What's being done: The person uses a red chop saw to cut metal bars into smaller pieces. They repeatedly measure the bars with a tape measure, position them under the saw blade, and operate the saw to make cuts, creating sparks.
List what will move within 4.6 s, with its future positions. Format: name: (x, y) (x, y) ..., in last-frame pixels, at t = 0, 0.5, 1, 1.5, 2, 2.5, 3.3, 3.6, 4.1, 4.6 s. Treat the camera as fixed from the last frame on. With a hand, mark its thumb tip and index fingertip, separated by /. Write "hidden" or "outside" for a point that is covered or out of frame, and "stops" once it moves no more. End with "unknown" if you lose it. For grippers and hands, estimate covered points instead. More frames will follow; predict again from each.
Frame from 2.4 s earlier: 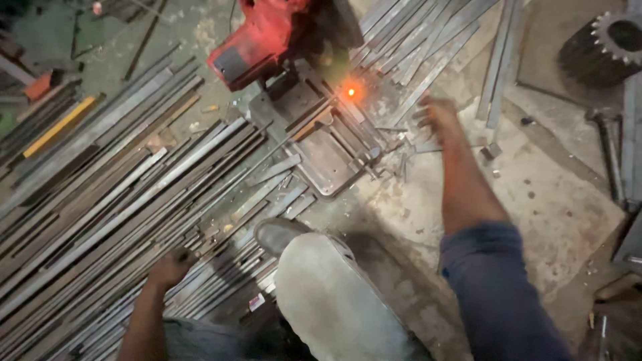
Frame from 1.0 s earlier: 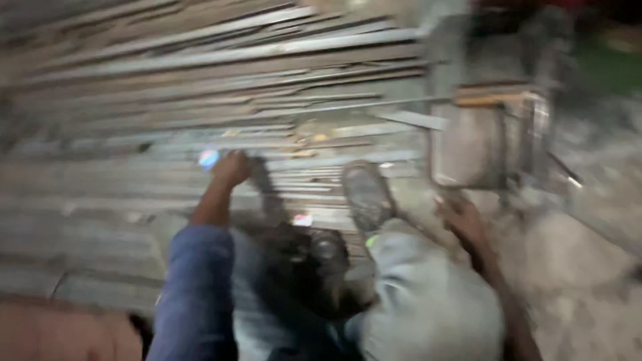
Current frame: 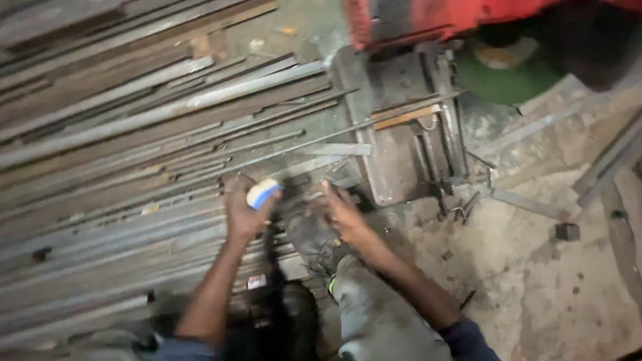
white and blue tape measure: (263, 194) (310, 194) (227, 166) (303, 144) (325, 132) (344, 126) (308, 144) stops
small white chalk stick: hidden hidden (462, 174) (298, 231) (302, 227) (299, 229) (385, 144) (377, 137) (374, 133) (375, 139)
left hand: (276, 194)/(255, 190) (339, 200)/(329, 169) (245, 170)/(241, 163) (316, 147)/(296, 139) (341, 137)/(327, 132) (363, 127)/(342, 124) (319, 137)/(312, 139) (314, 137)/(311, 138) stops
right hand: (323, 186)/(312, 195) (371, 174)/(364, 182) (494, 158)/(474, 152) (303, 236)/(297, 224) (307, 235)/(300, 218) (303, 236)/(296, 223) (392, 150)/(393, 143) (381, 139)/(383, 129) (379, 135)/(381, 132) (383, 139)/(380, 138)

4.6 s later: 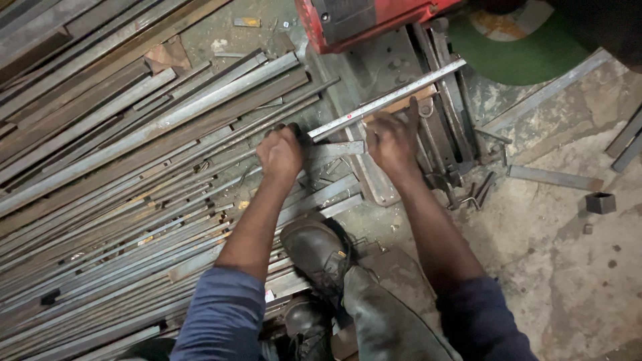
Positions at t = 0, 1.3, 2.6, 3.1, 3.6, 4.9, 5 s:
red chop saw: (421, 15) (421, 15) (421, 15) (421, 15) hidden (476, 43) (474, 46)
white and blue tape measure: (297, 137) (314, 185) stops
long thin round metal rod: (303, 143) (303, 143) (297, 141) (300, 143) (302, 138) (310, 129) (310, 130)
small white chalk stick: (365, 123) (375, 148) stops
left hand: (293, 136)/(293, 137) (269, 60)/(270, 53) (211, 189)/(200, 182) (223, 183)/(209, 182) (257, 160)/(245, 162) (266, 147)/(253, 146) (266, 147)/(252, 146)
right hand: (372, 126)/(368, 125) (482, 186)/(480, 183) (478, 181)/(478, 177) outside unknown

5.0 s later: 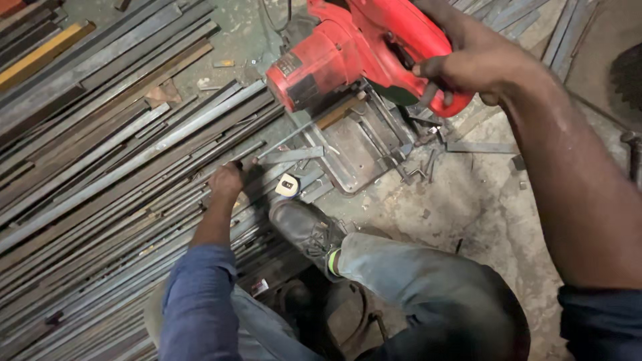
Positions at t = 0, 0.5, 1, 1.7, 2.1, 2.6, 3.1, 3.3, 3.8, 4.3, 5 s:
red chop saw: (361, 52) (360, 65) (364, 68) (360, 70) (366, 58) (363, 59) (364, 64) (365, 62) (363, 58) (358, 54) (355, 59)
right hand: (419, 71)/(405, 6) (422, 96)/(415, 32) (427, 102)/(427, 34) (425, 109)/(434, 37) (425, 81)/(417, 26) (418, 85)/(418, 19) (421, 107)/(432, 36) (425, 107)/(426, 45) (428, 109)/(422, 56) (424, 116)/(425, 62) (419, 119)/(423, 64)

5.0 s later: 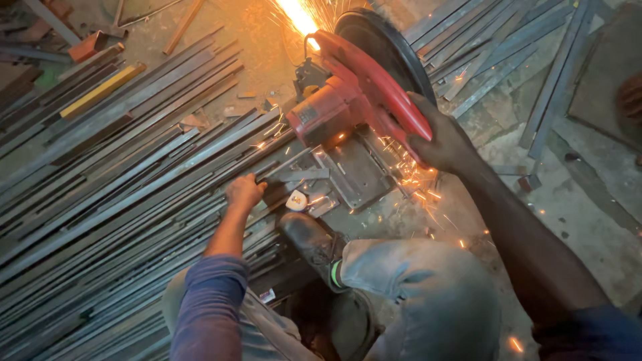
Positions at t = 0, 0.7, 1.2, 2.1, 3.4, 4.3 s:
red chop saw: (359, 88) (352, 86) (346, 84) stops
white and blue tape measure: (297, 201) (297, 201) (297, 201) (294, 203) (221, 194) (265, 173)
long thin round metal rod: (283, 166) (268, 183) (274, 193) (281, 196) stops
small white chalk stick: (336, 169) (336, 169) (336, 169) (353, 186) (438, 119) hidden
left hand: (266, 184)/(253, 180) (205, 230)/(195, 234) (219, 224)/(208, 229) (308, 223)/(295, 202) (229, 207)/(224, 203) (272, 186)/(266, 188)

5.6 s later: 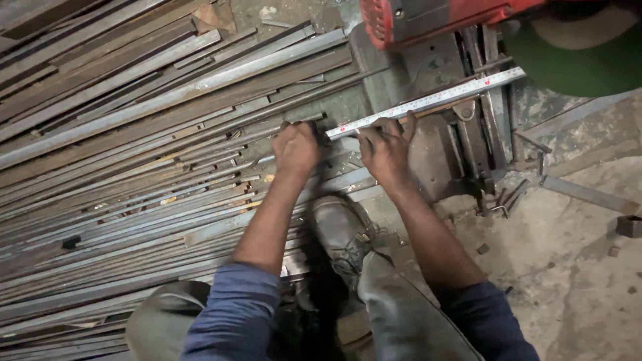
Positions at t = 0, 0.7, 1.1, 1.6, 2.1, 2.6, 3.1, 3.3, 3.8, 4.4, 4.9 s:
red chop saw: (481, 20) (481, 20) (481, 20) (481, 20) (481, 20) (481, 20) (481, 20) (487, 21) (500, 22) (498, 46) (492, 51)
white and blue tape measure: (313, 135) (316, 136) (327, 142) (351, 167) (388, 197) (435, 196) (445, 196) stops
long thin round metal rod: (326, 140) (326, 140) (326, 140) (326, 140) (326, 140) (315, 127) (356, 111) (341, 114) (336, 109) (332, 107) (331, 108)
small white chalk stick: (358, 132) hidden hidden hidden (447, 169) stops
left hand: (312, 138)/(308, 136) (312, 138)/(311, 138) (334, 147)/(325, 139) (372, 169)/(348, 156) (354, 175)/(328, 156) (216, 163)/(210, 160) (305, 140)/(307, 131) (297, 136)/(286, 130) (287, 130)/(284, 124) (286, 130)/(284, 122) (296, 125)/(285, 124)
right hand: (360, 137)/(360, 134) (393, 156)/(397, 151) (430, 145)/(426, 138) (432, 153)/(424, 149) (397, 197)/(396, 186) (444, 204)/(448, 182) outside unknown

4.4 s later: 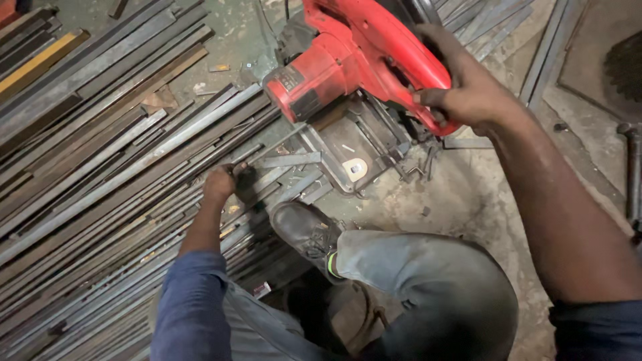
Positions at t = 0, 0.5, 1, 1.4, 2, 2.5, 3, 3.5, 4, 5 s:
red chop saw: (356, 62) (353, 65) (356, 62) (356, 67) (355, 61) (361, 62) (364, 60) (366, 42) (338, 4) (338, 4)
white and blue tape measure: (355, 169) (355, 169) (355, 169) (355, 169) (355, 169) (355, 169) (355, 169) (355, 169) (355, 169) (328, 178)
long thin round metal rod: (273, 146) (271, 147) (272, 145) (271, 146) (266, 144) (264, 146) (265, 144) (265, 151) (258, 166) (281, 154)
left hand: (236, 173)/(233, 168) (241, 164)/(234, 168) (239, 166)/(233, 170) (242, 164)/(235, 173) (240, 164)/(230, 168) (240, 163)/(230, 164) (241, 163)/(228, 164) (224, 184)/(215, 182) (192, 213)/(182, 213) (335, 196)/(330, 160)
right hand: (419, 102)/(413, 36) (416, 112)/(413, 43) (416, 101)/(411, 32) (418, 107)/(424, 45) (412, 114)/(416, 59) (411, 118)/(415, 62) (415, 121)/(418, 67) (414, 77)/(421, 34) (433, 36)/(453, 10) (327, 179)/(329, 166)

